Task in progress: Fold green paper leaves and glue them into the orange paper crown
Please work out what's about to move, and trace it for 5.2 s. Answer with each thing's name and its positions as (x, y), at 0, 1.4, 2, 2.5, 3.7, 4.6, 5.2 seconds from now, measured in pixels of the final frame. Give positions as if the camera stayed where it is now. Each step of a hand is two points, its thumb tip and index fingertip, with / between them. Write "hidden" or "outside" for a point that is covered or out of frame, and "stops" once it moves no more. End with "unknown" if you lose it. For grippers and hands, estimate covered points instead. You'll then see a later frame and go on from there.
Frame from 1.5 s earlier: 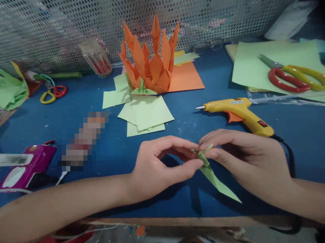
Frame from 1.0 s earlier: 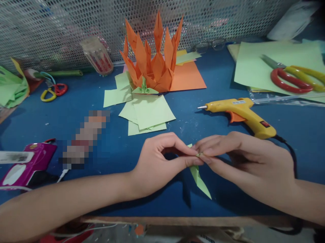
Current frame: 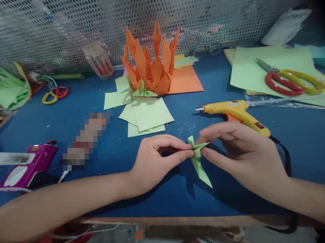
green folded paper leaf cluster: (197, 152) (191, 146) stops
yellow hot glue gun: (235, 112) (239, 97) (261, 106) hidden hidden hidden hidden
right hand: (200, 148)/(200, 137) (228, 109)/(236, 110) (229, 121)/(248, 99) unknown

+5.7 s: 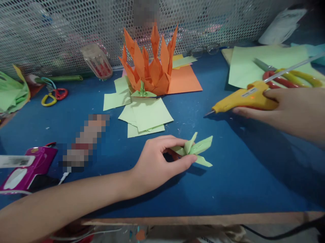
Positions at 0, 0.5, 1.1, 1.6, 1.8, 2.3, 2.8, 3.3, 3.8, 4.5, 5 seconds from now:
green folded paper leaf cluster: (193, 150) (199, 154) (199, 155) (198, 158) (198, 157) (200, 157) (200, 159) (200, 159) (202, 161) stops
yellow hot glue gun: (252, 99) (245, 108) stops
left hand: (198, 159)/(194, 154) (201, 159)/(199, 155) (198, 162)/(199, 161) (193, 162)/(198, 159) (193, 161)/(203, 157) (204, 162)/(197, 156) (201, 162)/(199, 161) (198, 158)/(199, 161) (199, 158)/(198, 162) (206, 163)/(198, 159) (199, 159)/(194, 161)
right hand: (229, 110)/(260, 111) (204, 145)/(202, 146) (198, 154)/(197, 155) (196, 153)/(196, 156) (196, 152)/(196, 155) (200, 152)/(201, 157) (204, 156)/(202, 158) (203, 155)/(201, 156) (204, 158)/(203, 160) (207, 156)/(210, 157) (206, 156)/(206, 156)

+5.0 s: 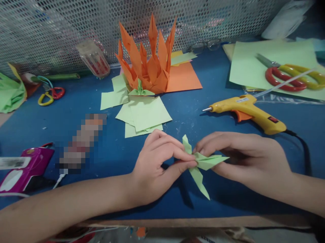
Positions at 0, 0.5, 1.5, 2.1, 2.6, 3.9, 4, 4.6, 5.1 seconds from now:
green folded paper leaf cluster: (200, 162) (197, 157) (190, 142) (192, 142) (192, 141) (190, 150) (188, 146) (187, 143) (188, 141)
left hand: (197, 161)/(192, 164) (194, 155)/(190, 160) (192, 133)/(189, 138) (199, 148)/(189, 142) (198, 149)/(190, 140) (199, 161)/(195, 144) (198, 156)/(192, 142) (195, 147)/(180, 131) (197, 149)/(176, 128)
right hand: (204, 158)/(204, 159) (199, 153)/(198, 156) (196, 147)/(193, 142) (197, 145)/(189, 133) (200, 141)/(197, 131) (199, 153)/(194, 142) (198, 152)/(193, 140) (194, 157)/(192, 141) (194, 155)/(197, 153)

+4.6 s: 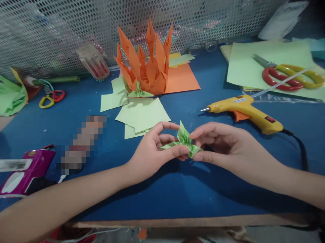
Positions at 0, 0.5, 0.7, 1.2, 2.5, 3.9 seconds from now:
green folded paper leaf cluster: (185, 143) (186, 141) (189, 137) (190, 138) (186, 141) (182, 150)
left hand: (192, 147)/(178, 131) (194, 149)/(174, 129) (194, 155)/(170, 132) (195, 151)/(172, 130) (184, 154)/(184, 161) (193, 160)/(187, 147)
right hand: (191, 157)/(189, 142) (191, 155)/(194, 153) (191, 150)/(194, 150) (193, 151)/(192, 147) (192, 157)/(186, 149) (204, 151)/(198, 156)

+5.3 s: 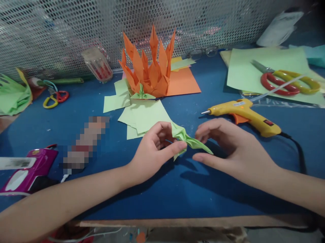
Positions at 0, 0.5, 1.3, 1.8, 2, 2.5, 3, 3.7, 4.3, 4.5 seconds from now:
green folded paper leaf cluster: (187, 140) (187, 146) (189, 154) (188, 154) (186, 155) (186, 156) (187, 155) (187, 158) (187, 150) (186, 151)
left hand: (190, 144)/(177, 136) (194, 155)/(190, 138) (194, 160)/(191, 150) (196, 163)/(189, 153) (199, 164)/(188, 154) (196, 163)/(188, 155) (199, 164)/(188, 153) (199, 170)/(191, 155) (198, 162)/(187, 147) (198, 164)/(188, 150)
right hand: (194, 155)/(199, 137) (200, 145)/(200, 139) (202, 160)/(202, 151) (204, 158)/(202, 156) (202, 156)/(200, 151) (200, 157)/(199, 152) (194, 148)/(190, 141) (193, 159)/(196, 154) (195, 149)/(205, 146) (195, 149)/(203, 152)

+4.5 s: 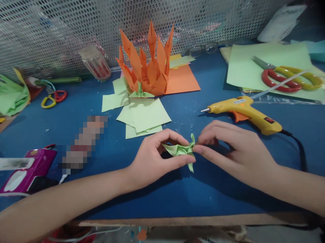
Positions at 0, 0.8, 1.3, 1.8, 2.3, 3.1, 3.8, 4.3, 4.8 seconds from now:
green folded paper leaf cluster: (185, 151) (188, 156) (187, 159) (188, 163) (187, 150) (188, 141) (185, 136) (189, 152) (189, 149)
yellow hot glue gun: (243, 108) (243, 108) (243, 108) (243, 108) (243, 108) (243, 108) (243, 108) (246, 106) (240, 96)
left hand: (197, 164)/(187, 149) (198, 164)/(192, 154) (197, 167)/(190, 156) (196, 173)/(192, 157) (191, 170)/(188, 122) (194, 154)/(191, 137) (188, 148)/(177, 136) (180, 152)/(185, 153) (180, 151)/(190, 146)
right hand: (194, 148)/(202, 151) (198, 162)/(207, 162) (204, 159)/(201, 163) (205, 167)/(200, 168) (205, 151)/(202, 153) (213, 142)/(211, 150) (217, 118)/(237, 116) (224, 118)/(258, 114) (227, 107)/(231, 107)

